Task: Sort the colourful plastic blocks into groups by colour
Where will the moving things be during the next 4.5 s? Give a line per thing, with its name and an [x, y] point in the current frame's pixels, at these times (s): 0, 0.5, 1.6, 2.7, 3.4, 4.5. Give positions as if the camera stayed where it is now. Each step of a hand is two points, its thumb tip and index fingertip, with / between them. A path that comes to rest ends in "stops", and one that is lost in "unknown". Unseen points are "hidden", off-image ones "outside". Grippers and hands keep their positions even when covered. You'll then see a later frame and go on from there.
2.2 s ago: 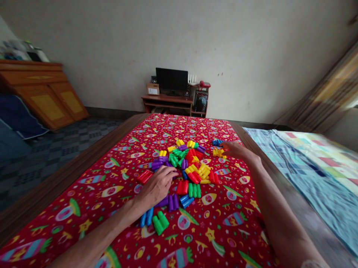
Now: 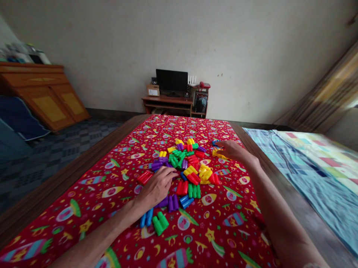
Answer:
yellow plastic block: [205, 172] [205, 172] [199, 149] [217, 154] [223, 153] [223, 153]
yellow plastic block: [190, 170] [190, 170] [190, 170] [190, 170] [181, 167] [174, 167]
red plastic block: [193, 179] [193, 179] [193, 179] [193, 179] [183, 175] [162, 172]
left hand: [171, 177]/[180, 177] [171, 177]/[181, 176] [175, 170]/[174, 163] [174, 175]/[177, 172] [177, 175]/[178, 168] [171, 168]/[172, 170]
right hand: [218, 153]/[213, 149] [203, 161]/[199, 162] [202, 155]/[193, 146] [216, 152]/[207, 148] [183, 169]/[185, 167] [173, 177]/[165, 164]

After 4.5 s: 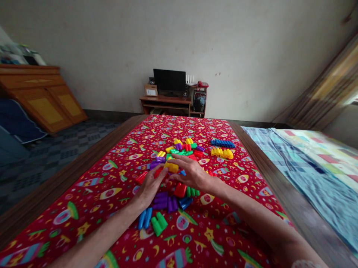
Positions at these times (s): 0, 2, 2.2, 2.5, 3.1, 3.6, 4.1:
yellow plastic block: [172, 167] hidden [202, 171] stops
red plastic block: [160, 172] hidden [166, 183] [176, 173] [192, 163] [219, 166] [219, 165]
right hand: [171, 177]/[163, 164] [180, 171]/[175, 166] [166, 188]/[164, 184] [175, 174]/[177, 173] [193, 170]/[188, 161] [219, 169]/[213, 162] [216, 174]/[211, 169]

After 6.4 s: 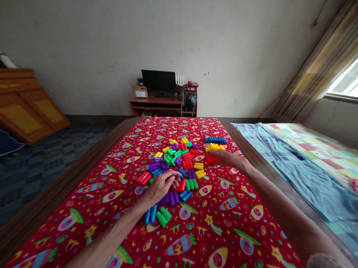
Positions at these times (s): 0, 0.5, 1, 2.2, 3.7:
red plastic block: [187, 157] [187, 157] [187, 157] [184, 157] [229, 160]

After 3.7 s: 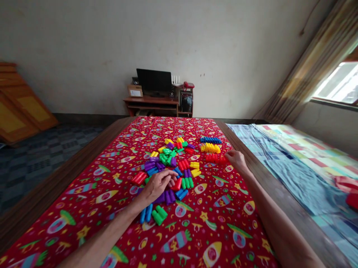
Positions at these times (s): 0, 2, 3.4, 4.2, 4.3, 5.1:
red plastic block: [179, 145] [179, 145] [179, 145] [181, 146] [184, 153] [191, 154]
left hand: [172, 176]/[177, 178] [172, 176]/[177, 178] [172, 176]/[177, 178] [172, 176]/[177, 178] [171, 173]/[175, 169] [172, 173]/[176, 180]
right hand: [227, 155]/[225, 156] [182, 154]/[185, 152] [219, 152]/[217, 154] [184, 148]/[179, 149] [184, 154]/[178, 151] [192, 159]/[187, 154]

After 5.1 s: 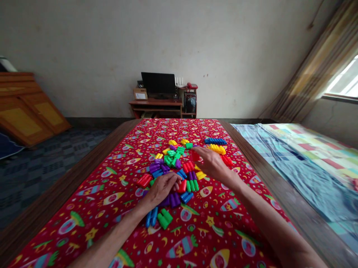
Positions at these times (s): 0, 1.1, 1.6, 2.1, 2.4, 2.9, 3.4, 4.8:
red plastic block: [196, 156] hidden [235, 162] stops
green plastic block: [189, 146] [189, 146] [184, 147] [184, 149] [185, 152] [204, 162] [217, 179] [218, 171]
right hand: [197, 161]/[192, 156] [206, 159]/[203, 159] [185, 148]/[187, 148] [185, 154]/[186, 150] [184, 155]/[183, 152] [204, 165]/[203, 167] [220, 182]/[215, 176] [187, 174]/[184, 170]

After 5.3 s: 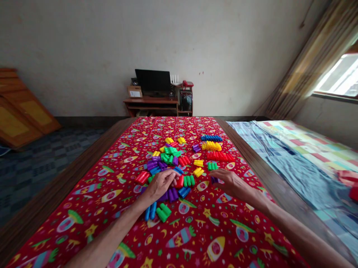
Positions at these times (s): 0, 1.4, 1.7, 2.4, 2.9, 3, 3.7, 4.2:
purple plastic block: [196, 148] [196, 148] [196, 148] [193, 148] [228, 178] [227, 178] stops
green three-peg block: [189, 181] [189, 181] [189, 181] [189, 181] [189, 181] [189, 181] [189, 181] [207, 164]
right hand: [214, 183]/[207, 178] [213, 185]/[210, 182] [213, 183]/[209, 179] [193, 150]/[193, 151] [228, 180]/[229, 178] [229, 181]/[228, 179] [205, 182]/[200, 180] [210, 165]/[205, 161]

